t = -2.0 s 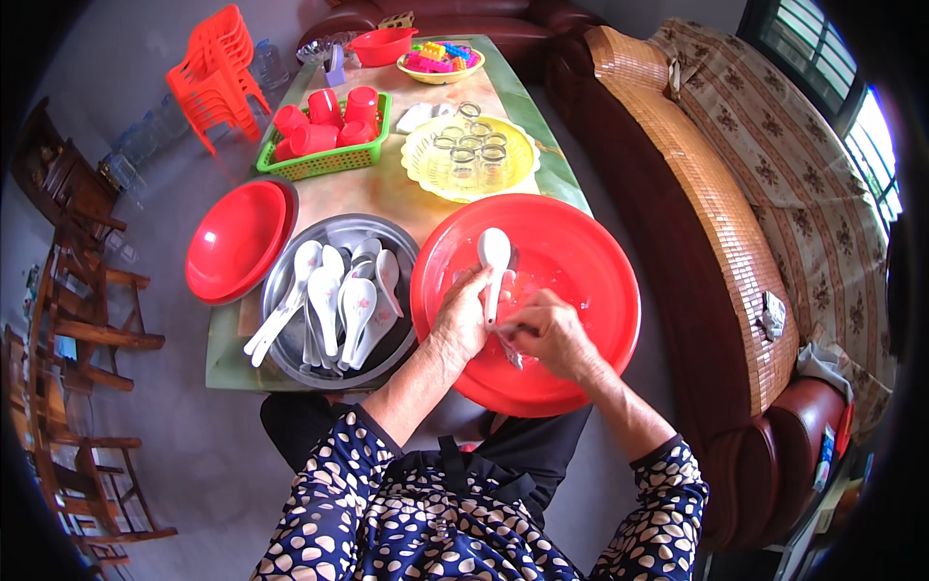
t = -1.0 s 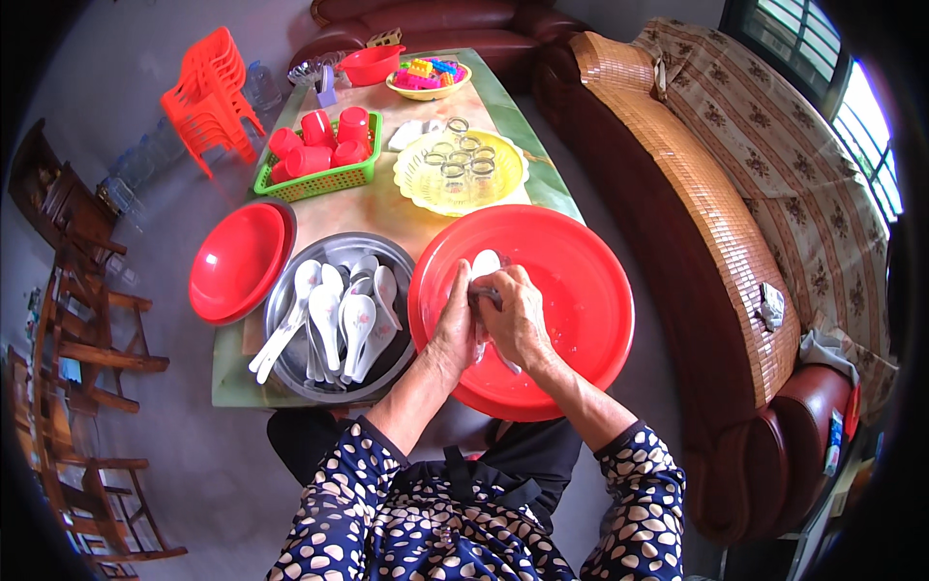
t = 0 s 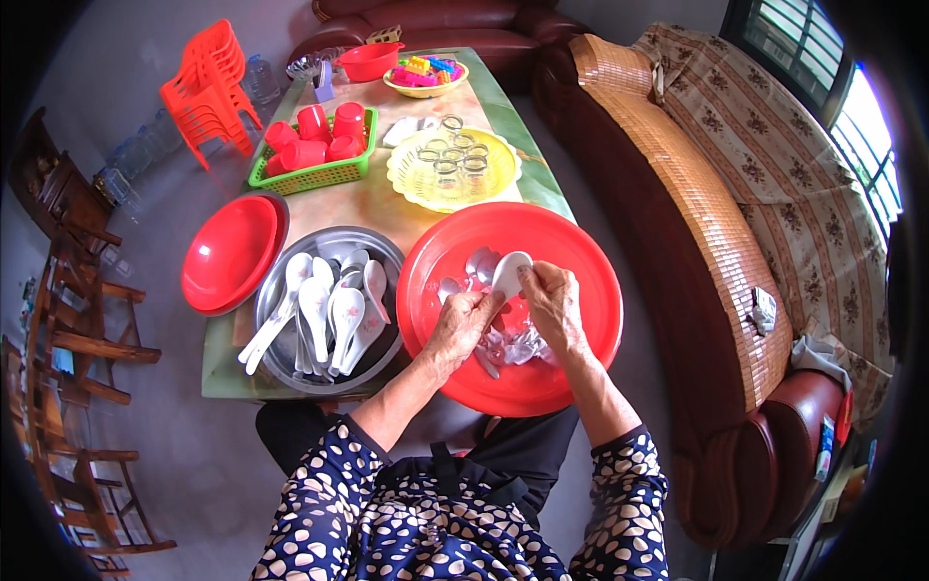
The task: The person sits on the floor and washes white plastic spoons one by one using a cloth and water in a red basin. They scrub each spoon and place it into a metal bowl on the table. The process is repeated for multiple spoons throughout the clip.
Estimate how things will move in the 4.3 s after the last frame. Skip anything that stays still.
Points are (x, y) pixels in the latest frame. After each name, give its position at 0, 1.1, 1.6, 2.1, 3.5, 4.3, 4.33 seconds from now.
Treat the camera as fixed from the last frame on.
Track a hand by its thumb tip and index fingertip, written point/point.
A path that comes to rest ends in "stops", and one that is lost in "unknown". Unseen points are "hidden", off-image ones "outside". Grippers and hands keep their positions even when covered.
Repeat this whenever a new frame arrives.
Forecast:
white soup spoon: (507, 280) (541, 275) (407, 270) (295, 288) stops
small grey dishcloth: (517, 346) (517, 346) (517, 346) (517, 346) (540, 344) (507, 282) (499, 284)
metal spoon: (480, 279) (480, 279) (480, 279) (480, 279) (479, 293) (493, 300) (496, 301)
left hand: (504, 289)/(506, 316) (520, 322)/(505, 328) (403, 316)/(390, 332) (302, 313)/(297, 335) (478, 327)/(464, 317) (501, 288)/(503, 287) (502, 289)/(505, 287)
right hand: (523, 269)/(526, 287) (566, 250)/(554, 269) (542, 271)/(530, 279) (520, 295)/(514, 305) (533, 314)/(536, 298) (515, 297)/(508, 256) (509, 295)/(501, 256)

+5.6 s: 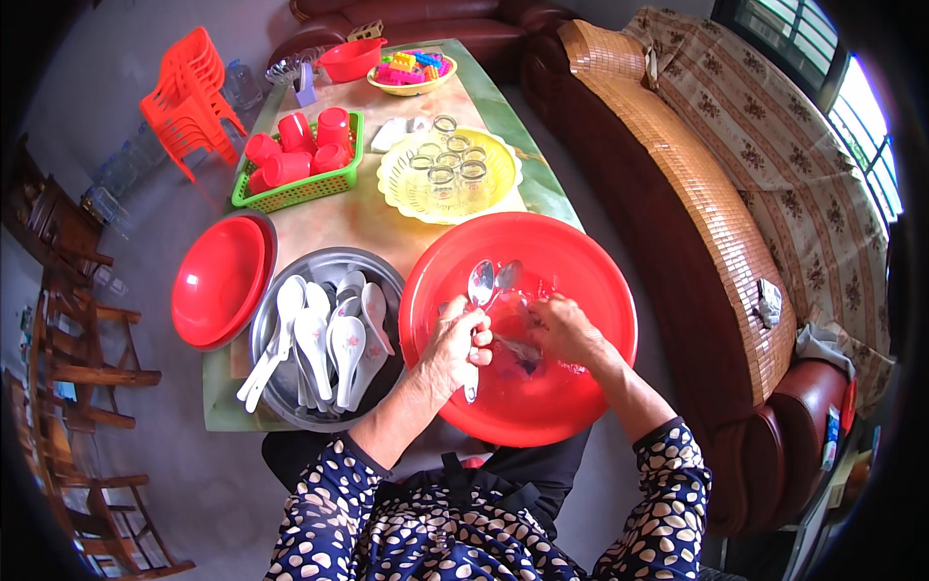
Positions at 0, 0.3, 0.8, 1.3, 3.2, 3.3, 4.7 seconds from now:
small grey dishcloth: (534, 320) (508, 269) (497, 286) (490, 346) (544, 374) stops
metal spoon: (476, 325) (483, 336) (480, 341) (486, 332) (493, 329) (495, 329) (542, 286)
left hand: (484, 310)/(480, 305) (490, 320)/(497, 301) (479, 299)/(493, 305) (474, 292)/(493, 286) (505, 296)/(521, 307) (506, 298)/(522, 312) (527, 331)/(515, 359)
right hand: (533, 322)/(532, 304) (506, 279)/(513, 256) (495, 299)/(502, 282) (489, 353)/(483, 332) (514, 289)/(512, 291) (518, 286)/(514, 291) (571, 252)/(565, 275)

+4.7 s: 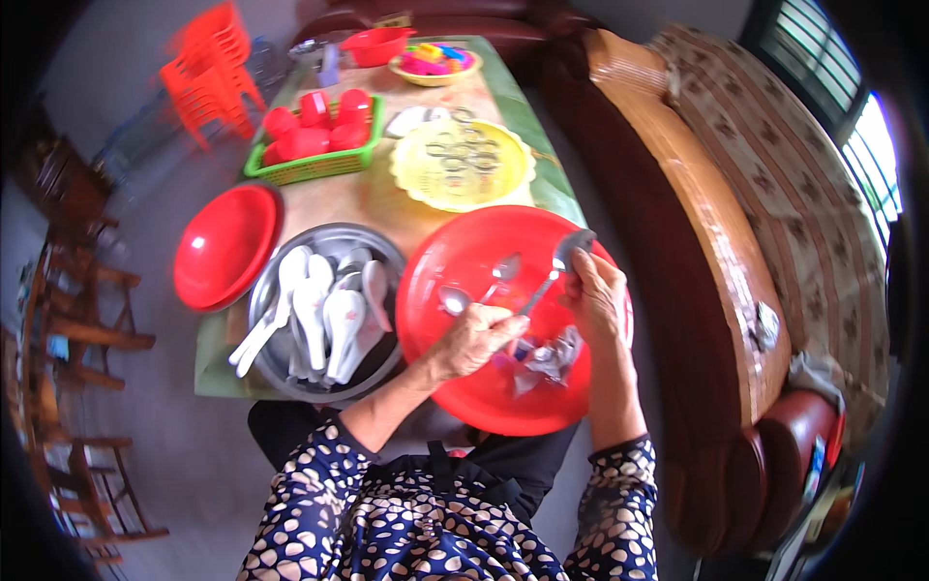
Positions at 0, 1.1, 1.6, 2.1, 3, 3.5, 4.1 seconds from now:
small grey dishcloth: (549, 359) (549, 359) (549, 359) (549, 359) (543, 368) (543, 367) (557, 298)
metal spoon: (549, 282) (319, 290) (329, 286) (338, 281) stops
left hand: (530, 323)/(515, 350) (325, 336)/(327, 362) (342, 337)/(332, 365) (370, 333)/(348, 348) (392, 320)/(384, 311) (494, 302)/(484, 301) (497, 307)/(506, 301)
right hand: (581, 252)/(573, 274) (554, 284)/(545, 297) (552, 291)/(543, 305) (530, 315)/(524, 314) (536, 362)/(533, 343) (538, 376)/(543, 357) (553, 295)/(552, 281)

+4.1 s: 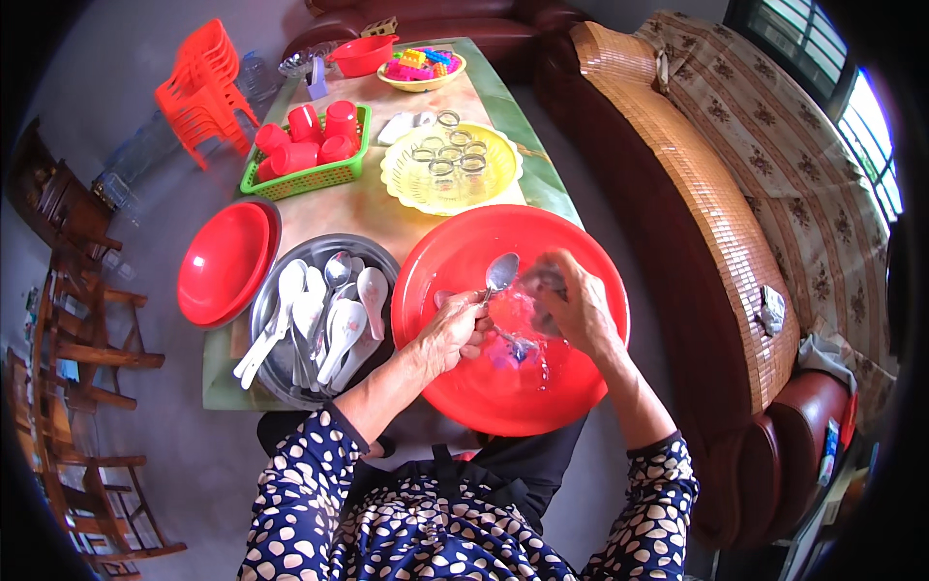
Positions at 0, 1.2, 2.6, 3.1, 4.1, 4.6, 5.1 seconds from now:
small grey dishcloth: (546, 295) (530, 296) (504, 288) (487, 308) (509, 333) (507, 264) (480, 283)
metal spoon: (478, 301) (475, 308) (481, 289) (472, 293) (433, 267) (469, 311) (474, 306)
left hand: (488, 308)/(496, 302) (480, 308)/(486, 290) (488, 273)/(495, 278) (470, 259)/(485, 266) (435, 239)/(462, 263) (460, 269)/(486, 302) (458, 264)/(497, 276)
right hand: (543, 292)/(541, 278) (528, 306)/(524, 289) (493, 305)/(500, 295) (495, 334)/(504, 303) (521, 346)/(534, 329) (511, 285)/(515, 262) (482, 299)/(487, 282)

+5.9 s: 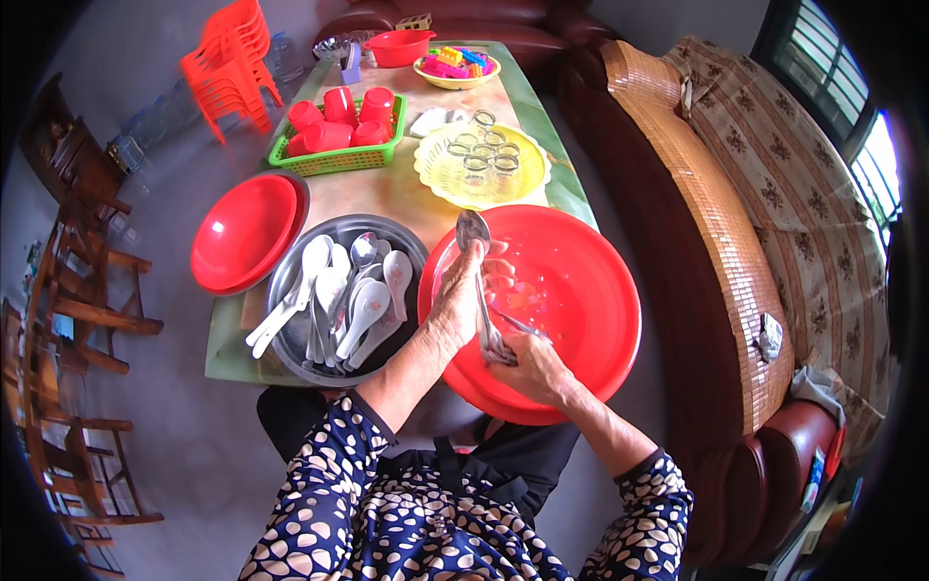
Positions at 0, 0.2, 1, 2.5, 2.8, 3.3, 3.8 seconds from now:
small grey dishcloth: (501, 349) (528, 361) (528, 361) (528, 361) (528, 361) (541, 369) (466, 276)
metal spoon: (479, 283) (487, 283) (596, 269) (355, 298) (353, 295) (348, 287) (348, 287)
metal spoon: hidden hidden hidden (498, 315) (498, 315) (498, 315) (469, 310)
left hand: (477, 240)/(501, 250) (491, 252)/(513, 272) (523, 318)/(511, 310) (351, 332)/(338, 348) (357, 328)/(335, 347) (456, 314)/(454, 294) (475, 326)/(479, 318)
right hand: (494, 364)/(501, 356) (516, 349)/(530, 322) (636, 241)/(630, 241) (502, 289)/(496, 293) (510, 288)/(506, 291) (539, 371)/(529, 354) (474, 298)/(470, 261)

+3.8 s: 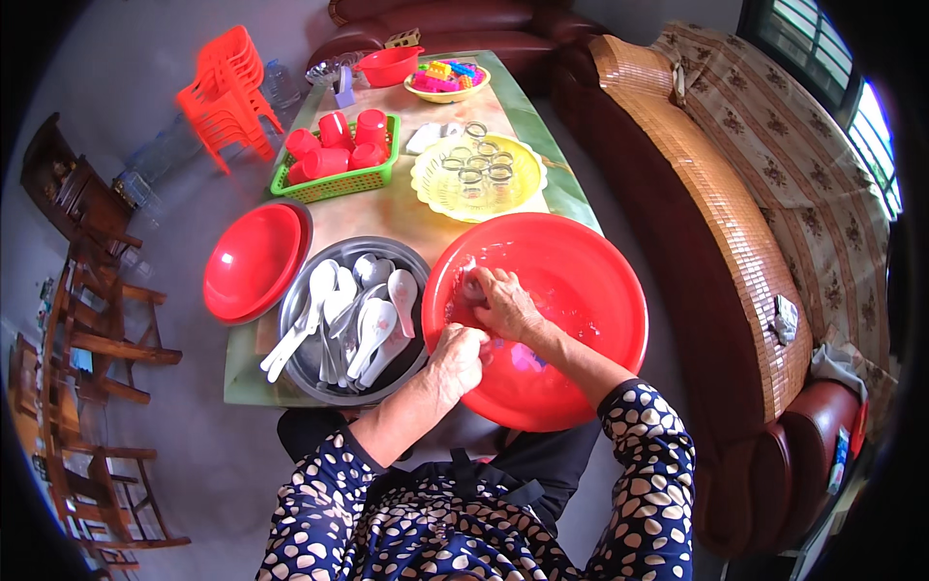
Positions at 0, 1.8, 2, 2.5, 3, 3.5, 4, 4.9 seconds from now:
small grey dishcloth: (472, 289) (494, 307) (495, 335) (532, 320) (519, 269) (530, 286) (508, 334) (498, 284)
metal spoon: (478, 322) (497, 323) (500, 318) (496, 335) (500, 327) (498, 314) (502, 313) (502, 326)
left hand: (485, 338)/(488, 329) (482, 281)/(510, 302) (503, 290)/(518, 309) (501, 302)/(501, 297) (505, 297)/(513, 308) (487, 285)/(501, 283) (484, 280)/(507, 282) (477, 273)/(509, 273)
right hand: (482, 310)/(476, 274) (509, 332)/(497, 324) (514, 352)/(501, 347) (537, 329)/(528, 311) (530, 263)/(524, 249) (534, 297)/(534, 274) (509, 344)/(506, 325) (498, 297)/(498, 280)

